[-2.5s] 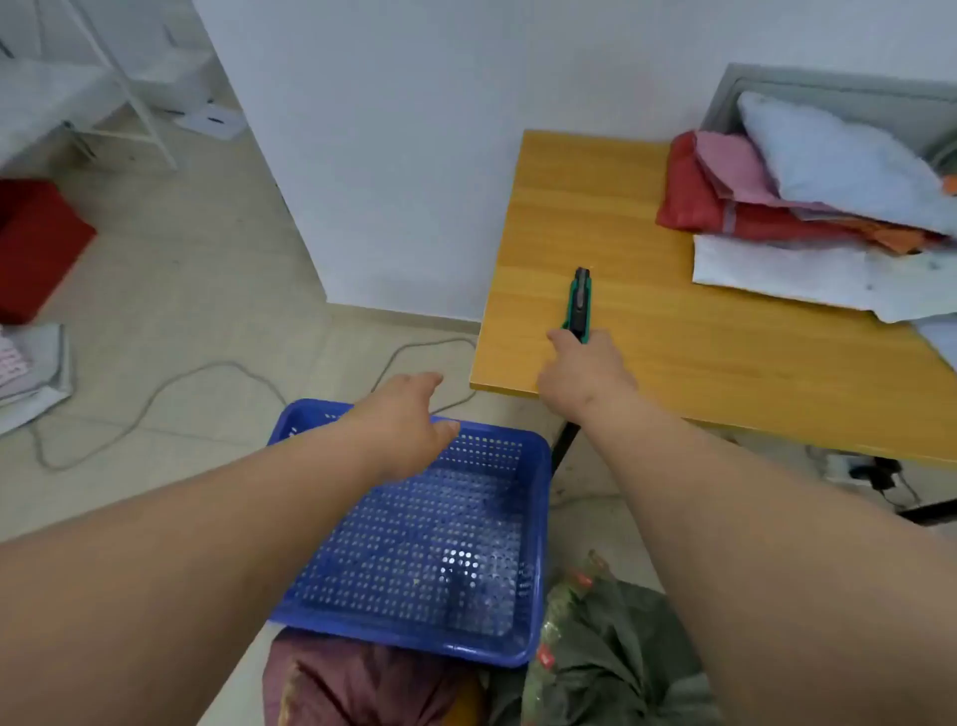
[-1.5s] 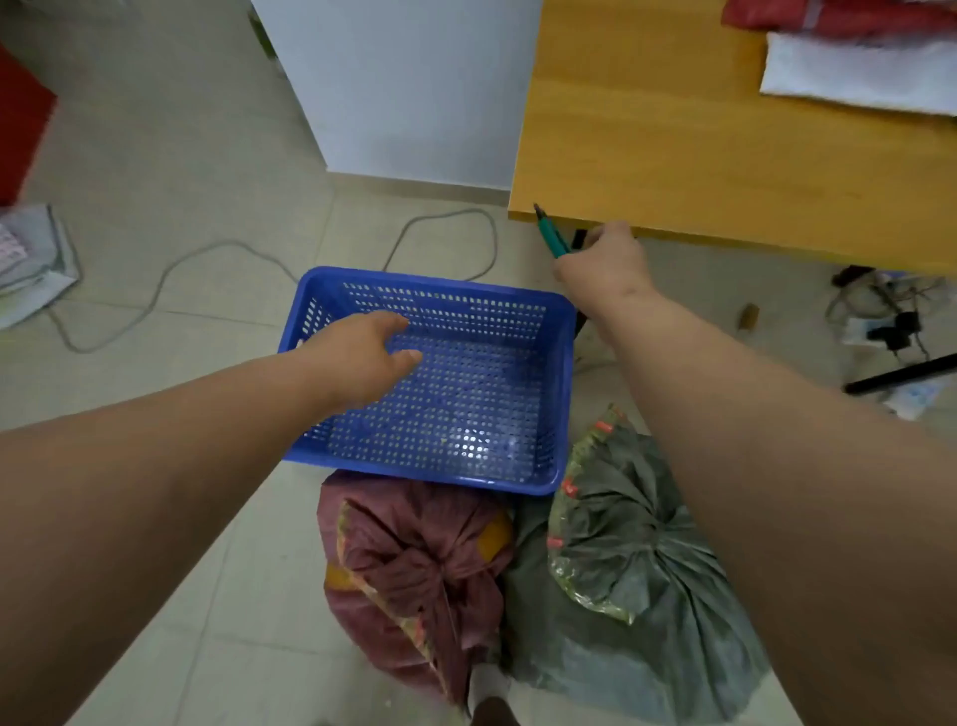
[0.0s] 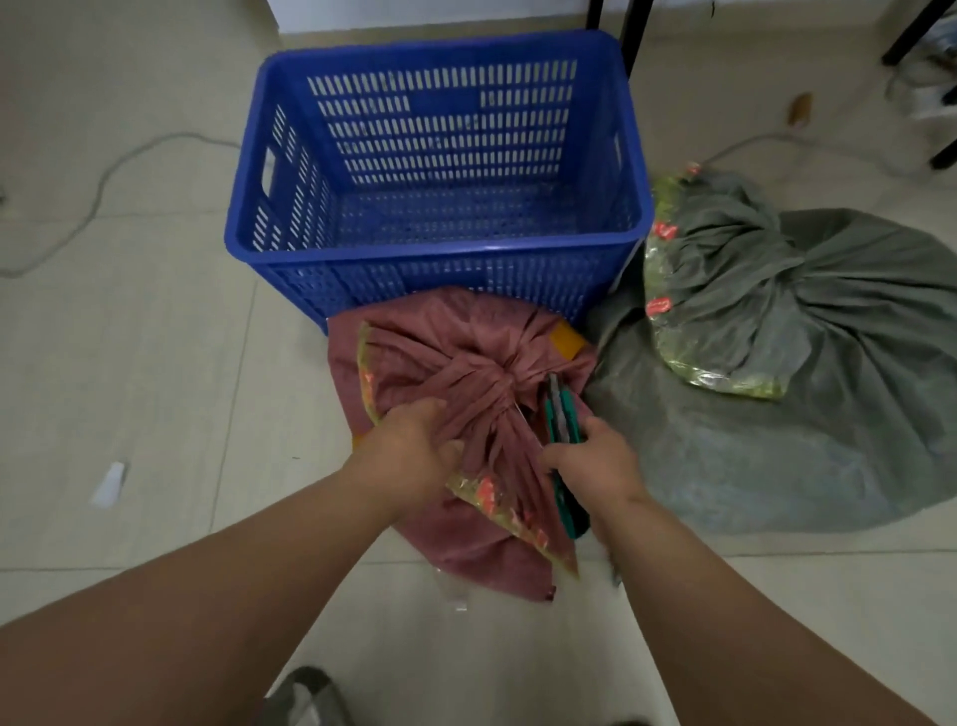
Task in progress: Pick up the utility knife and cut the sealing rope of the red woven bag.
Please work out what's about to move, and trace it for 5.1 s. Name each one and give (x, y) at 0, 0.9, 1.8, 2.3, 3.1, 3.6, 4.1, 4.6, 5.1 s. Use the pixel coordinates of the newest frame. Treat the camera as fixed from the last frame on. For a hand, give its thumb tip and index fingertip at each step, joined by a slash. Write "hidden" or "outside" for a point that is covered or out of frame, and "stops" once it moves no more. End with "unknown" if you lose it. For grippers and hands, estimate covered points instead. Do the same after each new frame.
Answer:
green and black utility knife: (565, 449) (497, 401) (502, 396) (519, 404) (496, 400) (498, 401) (495, 401) (498, 429) (486, 424)
left hand: (465, 436)/(445, 398) (449, 424)/(448, 406) (446, 425)/(464, 383) (469, 408)/(470, 351) (467, 396)/(465, 354) (468, 390)/(444, 337) stops
right hand: (541, 452)/(557, 430) (469, 394)/(478, 383) (475, 378)/(481, 370) (502, 377)/(501, 383) (485, 404)/(496, 409) (492, 399)/(500, 406) (485, 401)/(492, 402) (480, 412)/(470, 411) (479, 420)/(466, 413)

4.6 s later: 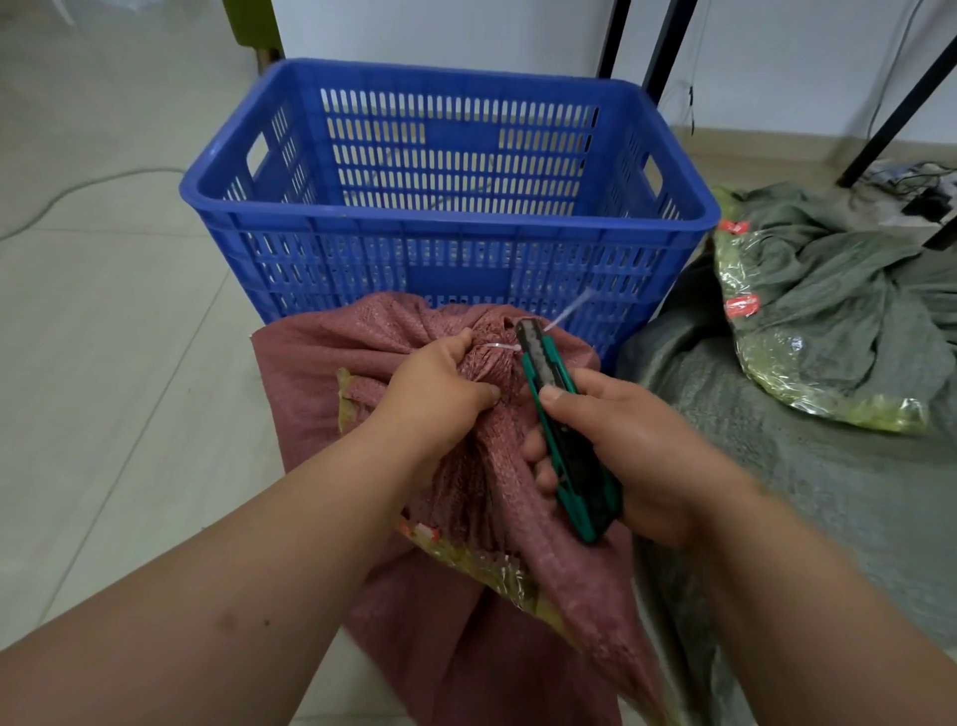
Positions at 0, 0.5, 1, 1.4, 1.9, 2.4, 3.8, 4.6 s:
green and black utility knife: (565, 427) (553, 411) (551, 412) (539, 420) (526, 421) (519, 430) (520, 421) (510, 424)
thin white sealing tie: (550, 325) (550, 325) (550, 325) (550, 325) (522, 335) (518, 348) (520, 347) (509, 376)
left hand: (497, 389)/(464, 322) (496, 387)/(465, 323) (497, 391)/(468, 324) (485, 379)/(468, 335) (474, 366)/(468, 346) (467, 364)/(463, 347) (465, 368)/(473, 360) (445, 364)/(460, 354)
right hand: (538, 398)/(520, 398) (542, 401)/(517, 393) (548, 394)/(544, 426) (537, 418)/(543, 453) (512, 417)/(524, 431) (505, 428)/(522, 447) (510, 410)/(520, 437) (501, 411)/(507, 435)

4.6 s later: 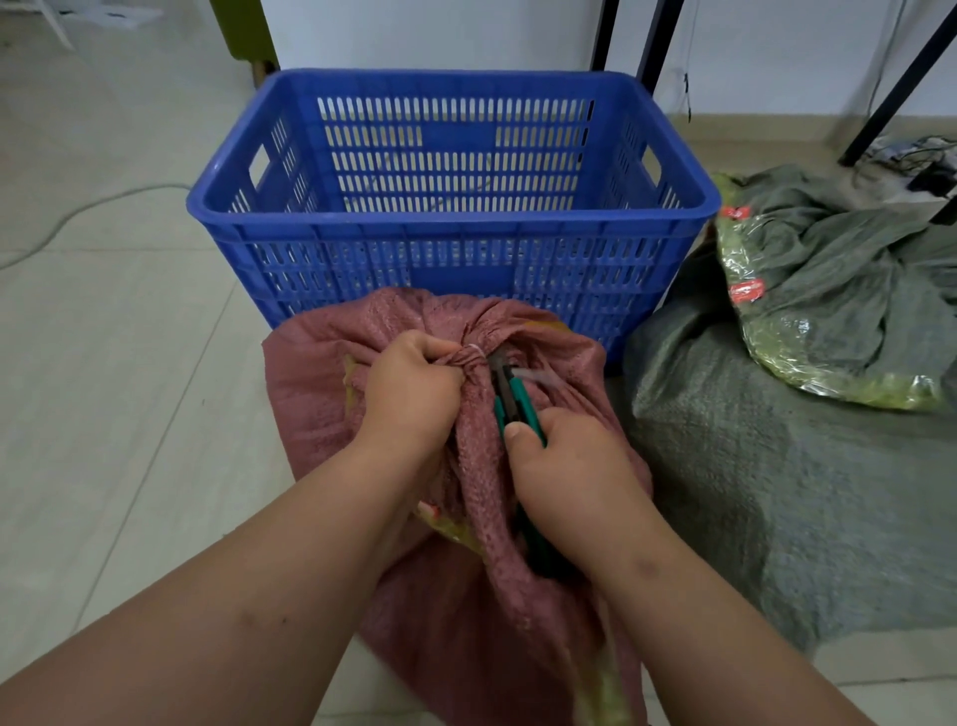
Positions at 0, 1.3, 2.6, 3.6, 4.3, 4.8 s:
green and black utility knife: (520, 419) (533, 465) (539, 423) (523, 426) stops
thin white sealing tie: (517, 371) (526, 378) (538, 343) (522, 362) (517, 330) (523, 330)
left hand: (454, 362)/(468, 352) (484, 387)/(466, 391) (488, 357)/(485, 366) (470, 354)/(470, 357) (457, 356)/(457, 348) (465, 337)/(465, 343)
right hand: (511, 406)/(518, 430) (520, 429)/(513, 458) (526, 409)/(531, 435) (512, 420)/(514, 445) (521, 419)/(513, 452) (510, 419)/(514, 452)

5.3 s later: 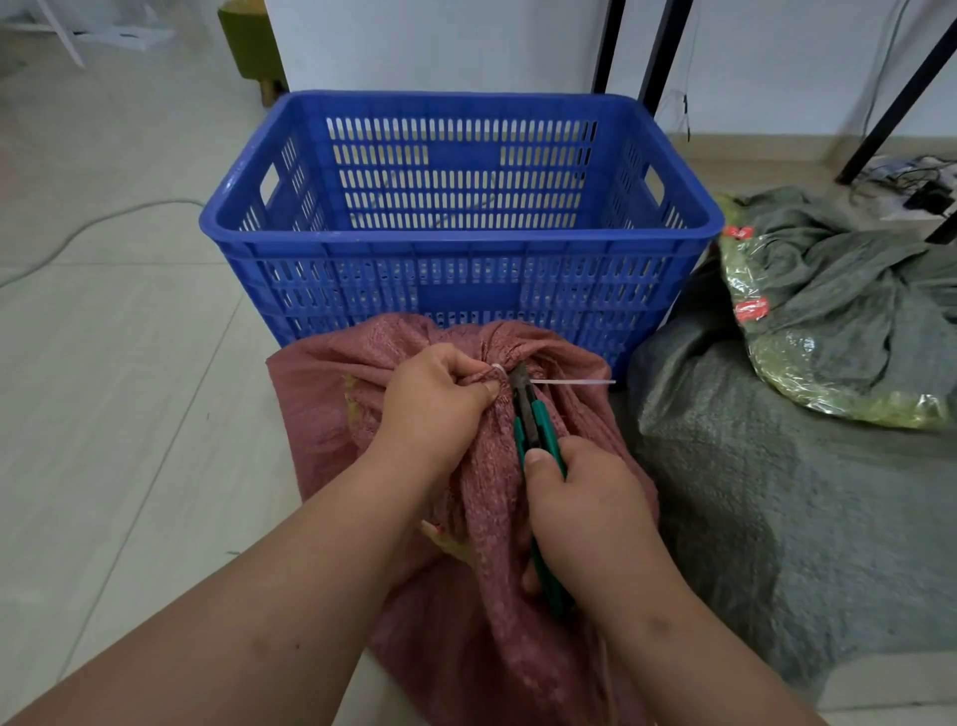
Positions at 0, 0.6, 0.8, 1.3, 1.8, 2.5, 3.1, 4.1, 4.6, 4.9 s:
green and black utility knife: (538, 446) (538, 451) (515, 463) (534, 448) (532, 451) (517, 464) (514, 472) (535, 457) (537, 457) (527, 464)
thin white sealing tie: (547, 382) (552, 397) (522, 417) (542, 385) (539, 393) (519, 414) (510, 405) (532, 378) (550, 381) (532, 394)
left hand: (496, 379)/(492, 378) (492, 381)/(490, 382) (470, 371)/(470, 368) (486, 369)/(487, 371) (487, 373)/(488, 379) (471, 371)/(471, 374) (468, 371)/(465, 368) (472, 367)/(472, 363) (486, 370)/(487, 368) (483, 363)/(483, 366)
right hand: (523, 442)/(527, 475) (527, 445)/(522, 470) (500, 460)/(500, 488) (522, 437)/(531, 469) (519, 439)/(521, 470) (505, 458)/(508, 475) (501, 466)/(512, 496) (526, 451)/(525, 488) (528, 447)/(521, 475) (519, 455)/(514, 486)

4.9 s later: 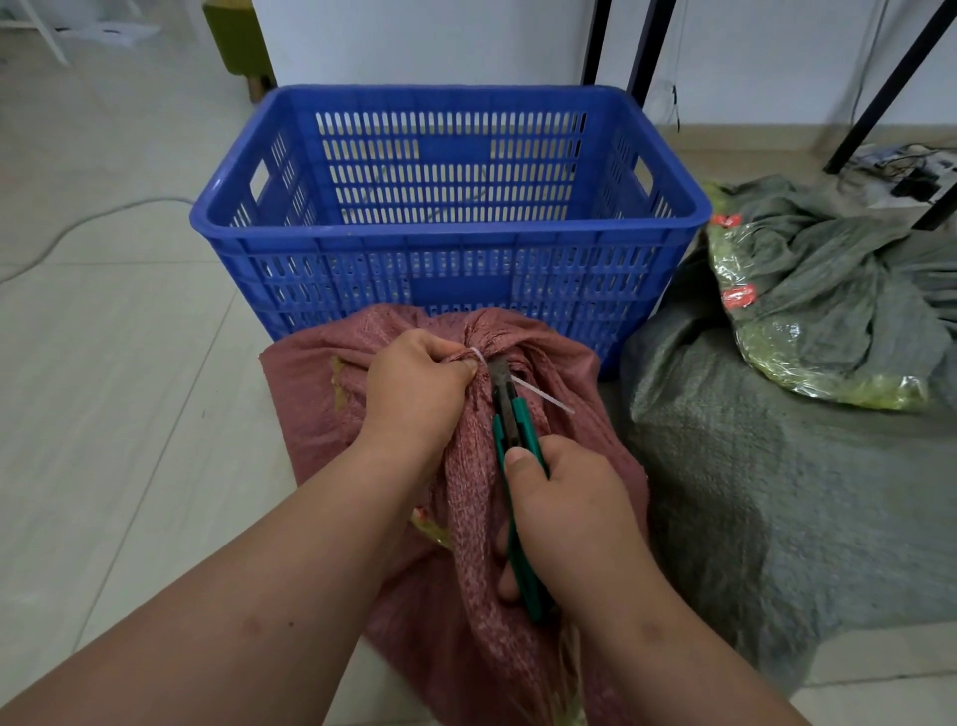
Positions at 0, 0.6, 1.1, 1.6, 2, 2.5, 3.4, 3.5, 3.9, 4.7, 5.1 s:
green and black utility knife: (519, 451) (519, 449) (532, 447) (552, 428) (543, 436) (535, 451) (519, 465) (541, 451) (530, 446) (543, 441) (621, 396)
thin white sealing tie: (523, 383) (539, 378) (528, 374) (514, 361) (523, 367) (552, 363) (525, 368) (552, 354) (570, 352) (578, 362) (578, 362)
left hand: (474, 353)/(474, 356) (483, 355)/(481, 365) (460, 359)/(462, 356) (465, 354)/(465, 351) (476, 354)/(473, 351) (503, 369)/(497, 371) (487, 360)/(485, 370) (501, 363)/(502, 374) (493, 357)/(491, 363) (485, 357)/(479, 339) (489, 364)/(487, 340)
right hand: (510, 442)/(506, 472) (511, 438)/(507, 467) (520, 441)/(511, 463) (539, 437)/(526, 420) (531, 437)/(527, 465) (527, 428)/(518, 460) (501, 451)/(504, 485) (526, 431)/(524, 465) (513, 436)/(515, 471) (530, 432)/(525, 460) (563, 419)/(587, 423)

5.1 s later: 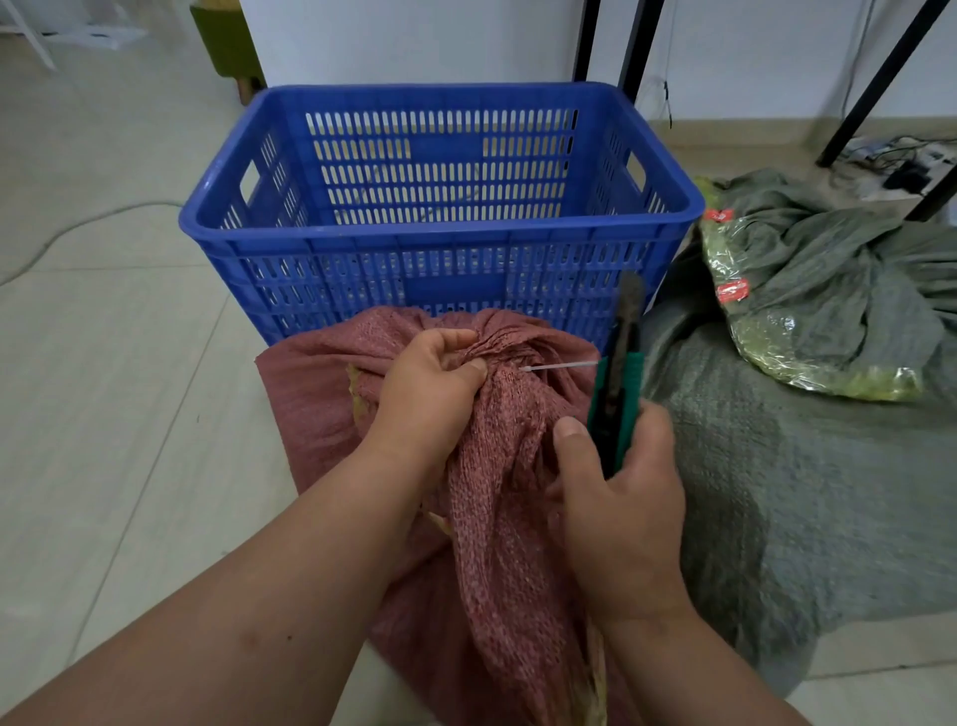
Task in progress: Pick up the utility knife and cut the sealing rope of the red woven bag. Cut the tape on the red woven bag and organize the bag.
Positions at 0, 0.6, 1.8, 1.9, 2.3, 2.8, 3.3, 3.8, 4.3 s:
green and black utility knife: (616, 392) (660, 353) (648, 369) (696, 373) (707, 340) (618, 293) (601, 276) (658, 246) (639, 228)
red woven bag: (467, 498) (477, 503) (493, 508) (500, 505) (493, 494) (492, 477) (505, 470) (515, 467) (518, 470)
thin white sealing tie: (559, 365) (568, 389) hidden hidden hidden hidden hidden hidden hidden
left hand: (484, 363)/(481, 338) (469, 367)/(480, 353) (430, 333)/(406, 268) (383, 330)/(330, 312) (426, 360)/(439, 367) (531, 316)/(557, 327) (554, 302)/(562, 287) (537, 341)/(546, 304) (557, 298)/(543, 301)
right hand: (558, 417)/(582, 420) (611, 372)/(636, 362) (588, 403)/(617, 375) (620, 379)/(656, 356) (644, 370)/(679, 358) (558, 304)/(575, 292) (550, 341)/(550, 292) (580, 284)/(603, 275) (563, 313)/(604, 275)

